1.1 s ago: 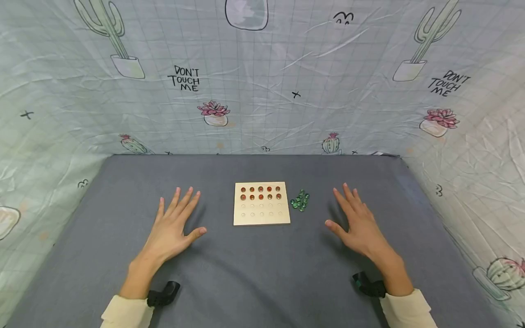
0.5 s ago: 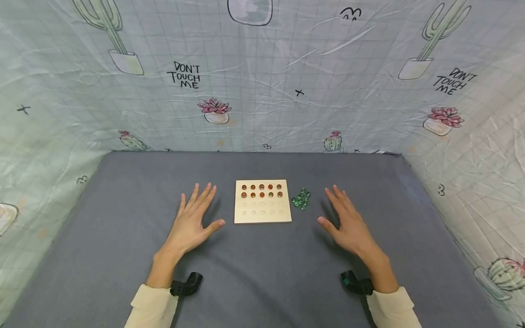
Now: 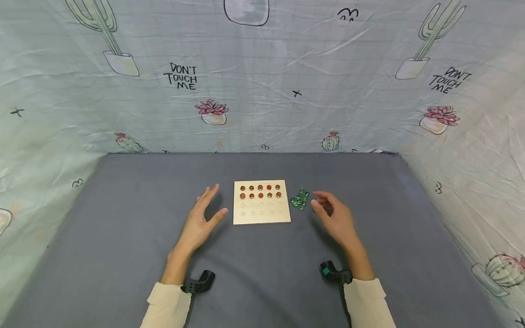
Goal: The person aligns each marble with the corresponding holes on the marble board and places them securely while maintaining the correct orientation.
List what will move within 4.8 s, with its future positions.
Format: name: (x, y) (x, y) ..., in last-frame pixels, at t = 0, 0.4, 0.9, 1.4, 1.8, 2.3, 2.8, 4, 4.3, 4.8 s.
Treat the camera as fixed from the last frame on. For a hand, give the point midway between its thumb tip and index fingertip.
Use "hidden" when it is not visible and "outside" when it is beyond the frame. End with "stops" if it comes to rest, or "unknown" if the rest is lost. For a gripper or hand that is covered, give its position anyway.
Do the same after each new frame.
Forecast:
green glass marble: (302, 208) (302, 208) (302, 208) (302, 208) (302, 208) (302, 209) (301, 211) (301, 213) (297, 211) (286, 207)
left hand: (221, 199) (223, 201) (231, 208) (234, 213) (236, 214) unknown
right hand: (313, 199) (306, 203) (300, 208) (299, 210) (300, 211) (300, 212) (299, 214) (297, 215) (295, 213) (283, 208)

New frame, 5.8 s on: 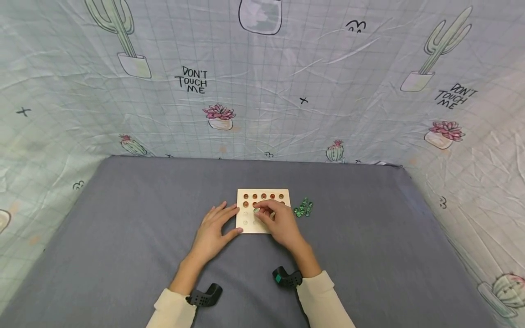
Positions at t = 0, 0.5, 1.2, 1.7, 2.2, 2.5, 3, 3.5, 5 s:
green glass marble: (256, 210) (247, 215) stops
right hand: (253, 212) (244, 215) (244, 214) (244, 214) (244, 213) (243, 213) (246, 213) (266, 201) (312, 200)

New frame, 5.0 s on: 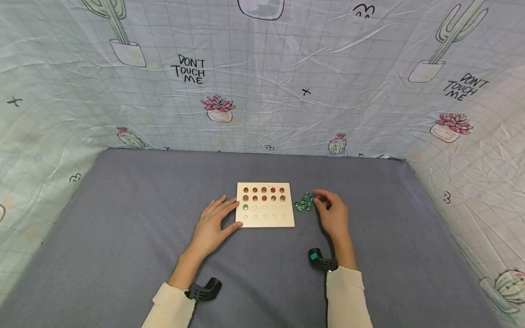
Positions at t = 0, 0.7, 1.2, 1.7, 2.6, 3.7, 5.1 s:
green glass marble: (313, 198) (313, 198) (312, 199) (312, 199) (300, 192) (275, 198) (258, 208)
right hand: (314, 196) (311, 198) (310, 198) (311, 198) (297, 191) (271, 198) (254, 208)

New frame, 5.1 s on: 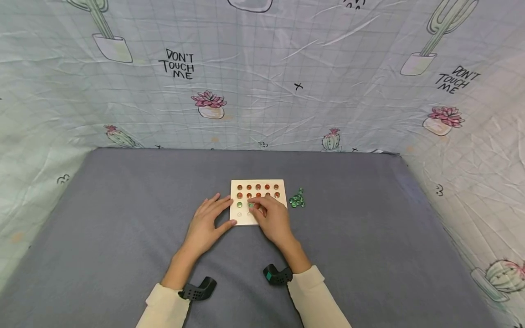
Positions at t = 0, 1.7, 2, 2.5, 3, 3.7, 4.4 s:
right hand: (247, 205) (247, 204) (247, 204) (247, 204) (248, 205) (250, 204) (280, 194)

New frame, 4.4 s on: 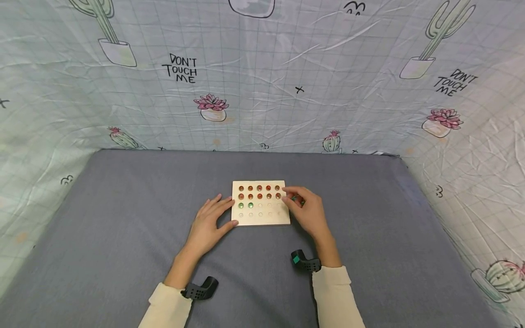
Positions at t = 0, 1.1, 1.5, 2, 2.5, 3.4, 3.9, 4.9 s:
green glass marble: (304, 205) (304, 205) (304, 205) (303, 204) (304, 204) (298, 196) (292, 196) (277, 201)
right hand: (282, 195) (303, 205) (302, 205) (302, 205) (301, 205) (296, 197) (290, 197) (273, 203)

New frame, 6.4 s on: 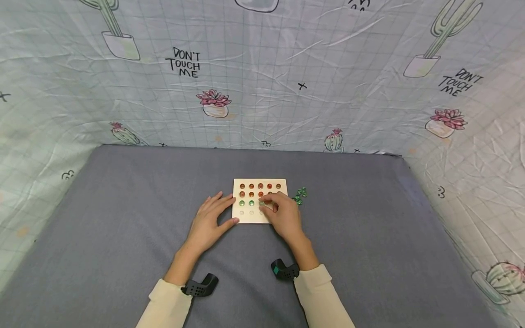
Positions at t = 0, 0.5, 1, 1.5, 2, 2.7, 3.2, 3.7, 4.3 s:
right hand: (259, 205) (258, 204) (258, 203) (258, 203) (258, 202) (258, 201) (263, 198) (280, 192) (296, 190)

